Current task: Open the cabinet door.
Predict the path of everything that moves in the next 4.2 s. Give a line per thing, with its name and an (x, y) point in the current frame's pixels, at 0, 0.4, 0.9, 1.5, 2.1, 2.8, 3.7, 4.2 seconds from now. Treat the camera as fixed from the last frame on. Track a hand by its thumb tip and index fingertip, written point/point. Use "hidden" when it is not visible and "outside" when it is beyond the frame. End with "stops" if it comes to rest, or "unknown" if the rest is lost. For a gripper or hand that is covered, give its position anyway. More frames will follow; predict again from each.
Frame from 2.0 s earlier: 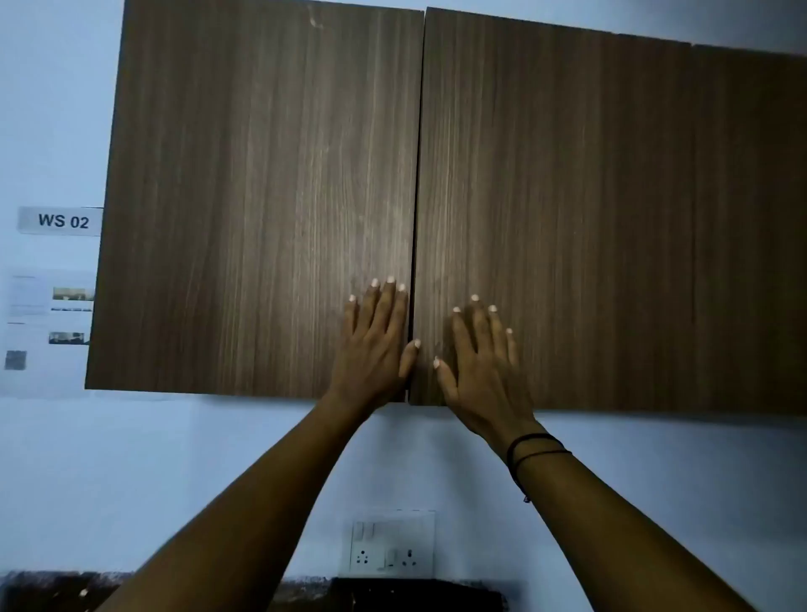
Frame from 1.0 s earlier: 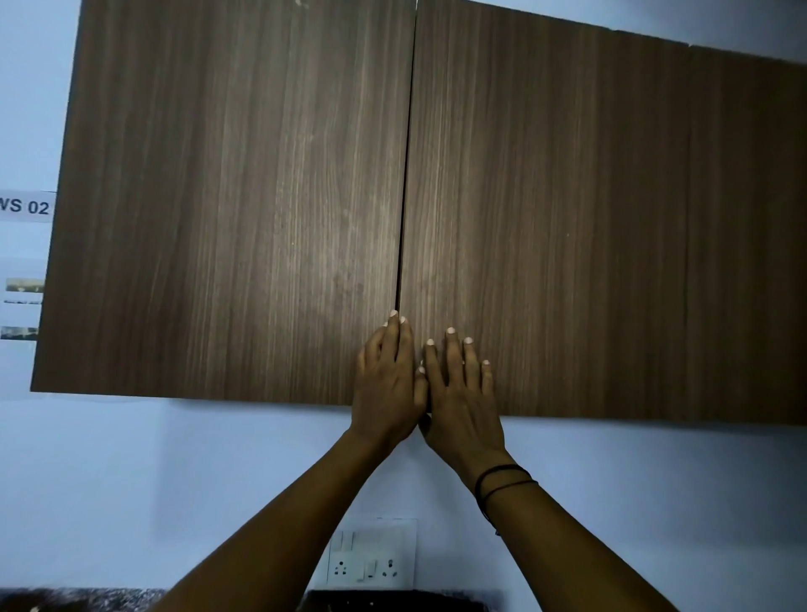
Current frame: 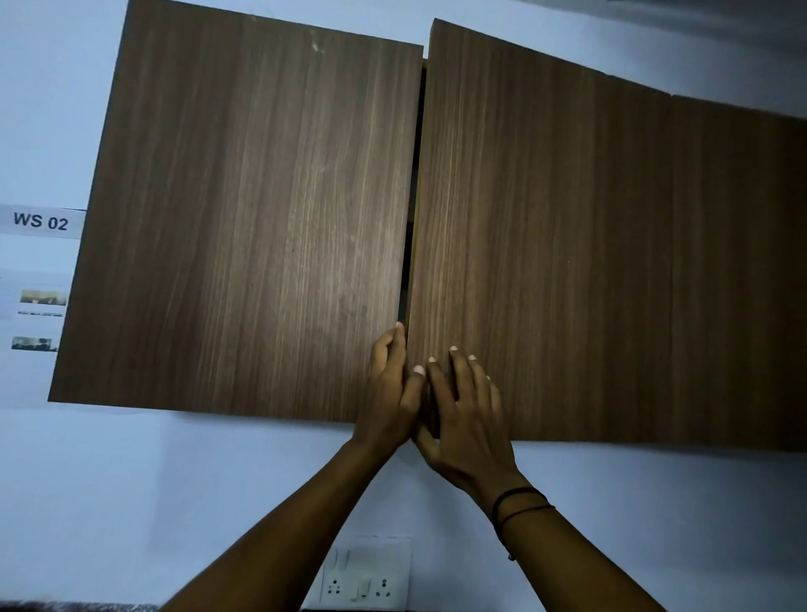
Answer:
wooden cabinet door, hinged on its right edge: (542, 250) (556, 237) (657, 193) outside outside outside hidden hidden
wooden cabinet door, hinged on its left edge: (250, 217) (250, 217) (250, 217) (250, 217) (250, 217) (250, 217) (261, 222) (259, 199)
left hand: (421, 364)/(399, 325) (424, 312)/(439, 312) (607, 296)/(619, 265) outside outside (593, 334)/(584, 288) (381, 336)/(371, 292) (363, 309)/(339, 236)
right hand: (410, 419)/(434, 364) (454, 351)/(473, 315) (636, 312)/(641, 260) outside outside (601, 331)/(594, 295) (384, 327)/(396, 309) (381, 284)/(365, 308)

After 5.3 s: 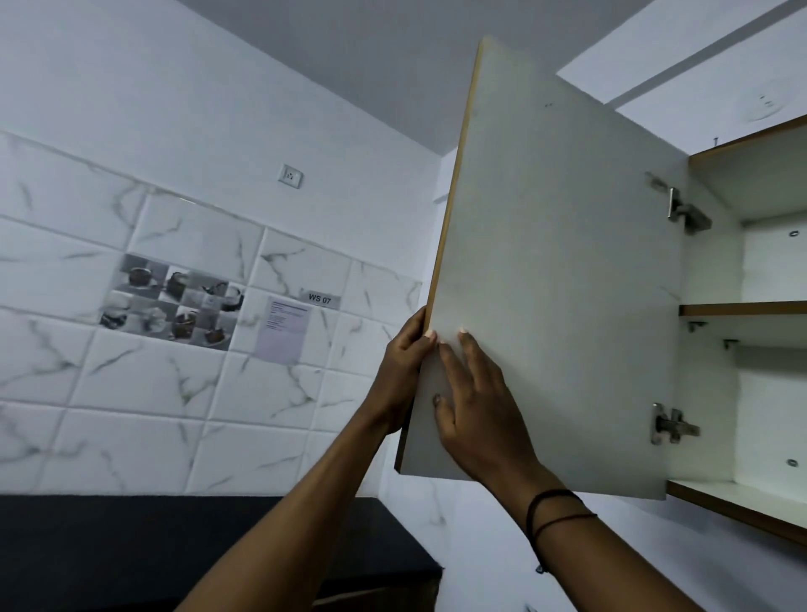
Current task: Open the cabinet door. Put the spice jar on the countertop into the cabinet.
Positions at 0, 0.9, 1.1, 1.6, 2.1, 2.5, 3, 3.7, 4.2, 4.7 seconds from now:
wooden cabinet door, hinged on its left edge: (555, 290) (540, 359) stops
left hand: (434, 328)/(444, 303) (464, 361)/(458, 325) (503, 388)/(501, 363) outside/(650, 610) outside outside outside outside outside outside
right hand: (439, 393)/(442, 339) (476, 417)/(477, 365) (515, 431)/(515, 384) outside outside outside outside outside outside outside

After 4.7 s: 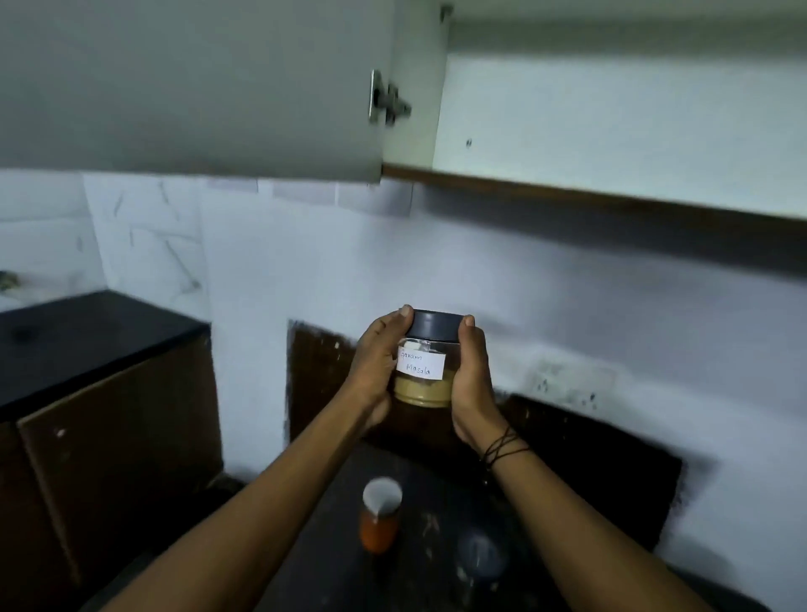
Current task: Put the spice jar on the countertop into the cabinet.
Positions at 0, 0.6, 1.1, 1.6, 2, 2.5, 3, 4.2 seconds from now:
gray-lidded jar of masala: (427, 358) (486, 132) (472, 117) (457, 135) (454, 135) (447, 134) stops
steel-lidded jar of orange chilli powder: (380, 515) (380, 515) (380, 515) (380, 515) (380, 515) (380, 515) (380, 515) (392, 478)
left hand: (414, 314)/(419, 325) (476, 57)/(473, 90) (455, 59)/(458, 75) (438, 121)/(449, 105) (433, 123)/(438, 113) (436, 147)/(443, 131) (410, 397)/(421, 395) (385, 455)/(392, 461)
right hand: (461, 319)/(441, 334) (544, 53)/(522, 93) (494, 93)/(491, 87) (472, 125)/(474, 115) (466, 136)/(464, 129) (467, 147)/(464, 131) (411, 406)/(408, 400) (383, 485)/(410, 455)

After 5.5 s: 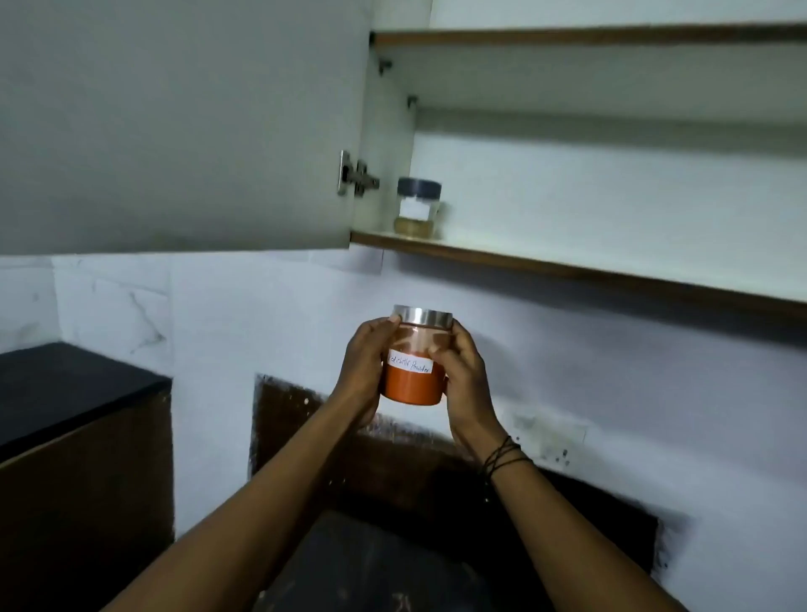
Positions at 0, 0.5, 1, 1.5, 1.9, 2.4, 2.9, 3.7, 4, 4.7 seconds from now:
steel-lidded jar of orange chilli powder: (416, 356) (470, 198) (475, 197) (468, 211) stops
left hand: (396, 320)/(401, 328) (451, 153)/(458, 175) (449, 191)/(459, 176) (459, 206)/(459, 208) (461, 199)/(471, 197) (463, 369)/(479, 372) outside outside outside outside
right hand: (430, 342)/(431, 315) (486, 186)/(500, 184) (491, 200)/(487, 187) (467, 221)/(469, 209) (476, 206)/(480, 199) (471, 374)/(470, 371) outside outside outside outside

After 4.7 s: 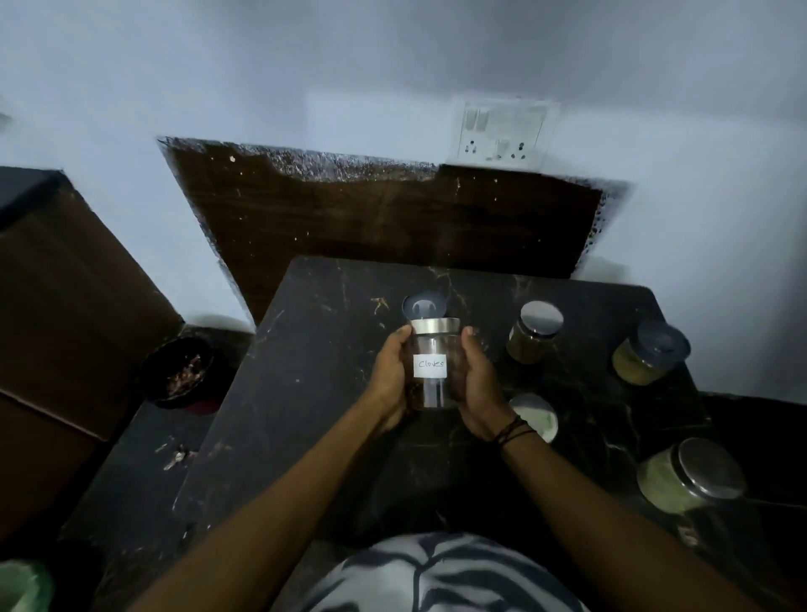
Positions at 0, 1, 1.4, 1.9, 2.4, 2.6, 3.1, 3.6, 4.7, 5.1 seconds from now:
steel-lidded jar of cloves: (436, 363) outside outside outside outside stops
gray-lidded jar of black pepper: (425, 308) (425, 308) (425, 308) (425, 308) (425, 308) (425, 308) (425, 308) (428, 303) (424, 266) (443, 106)
left hand: (408, 329)/(435, 340) outside outside outside outside outside (427, 195)/(439, 196) (427, 297)/(428, 285) (403, 246)/(409, 249) (415, 78)/(415, 79)
right hand: (466, 330)/(437, 333) outside outside outside outside outside (426, 209)/(421, 195) (413, 336)/(427, 296) (441, 265)/(442, 248) (467, 112)/(469, 79)

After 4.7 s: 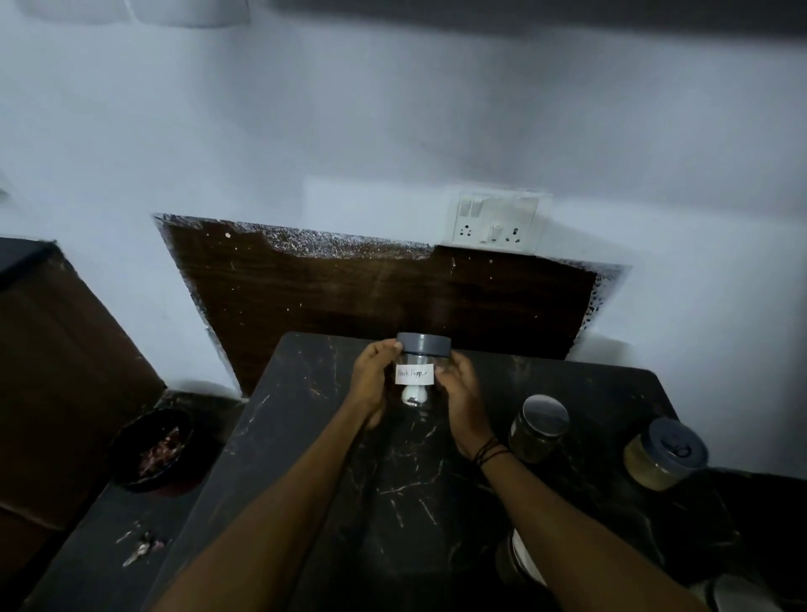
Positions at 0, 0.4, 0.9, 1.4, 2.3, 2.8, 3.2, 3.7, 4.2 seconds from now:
gray-lidded jar of black pepper: (420, 370) (441, 226) outside outside outside stops
steel-lidded jar of brown spice: (521, 560) (521, 560) (521, 560) (521, 560) (521, 560) (521, 560) (521, 560) (553, 570) (548, 538)
left hand: (398, 347)/(404, 348) (412, 201)/(412, 201) outside outside outside (577, 179)/(591, 164) (534, 445)/(550, 433) (537, 519)/(552, 523) (503, 478)/(520, 490)
right hand: (438, 370)/(439, 350) (465, 234)/(466, 202) outside outside outside (576, 200)/(578, 166) (536, 458)/(528, 449) (511, 589)/(541, 522) (550, 543)/(578, 517)

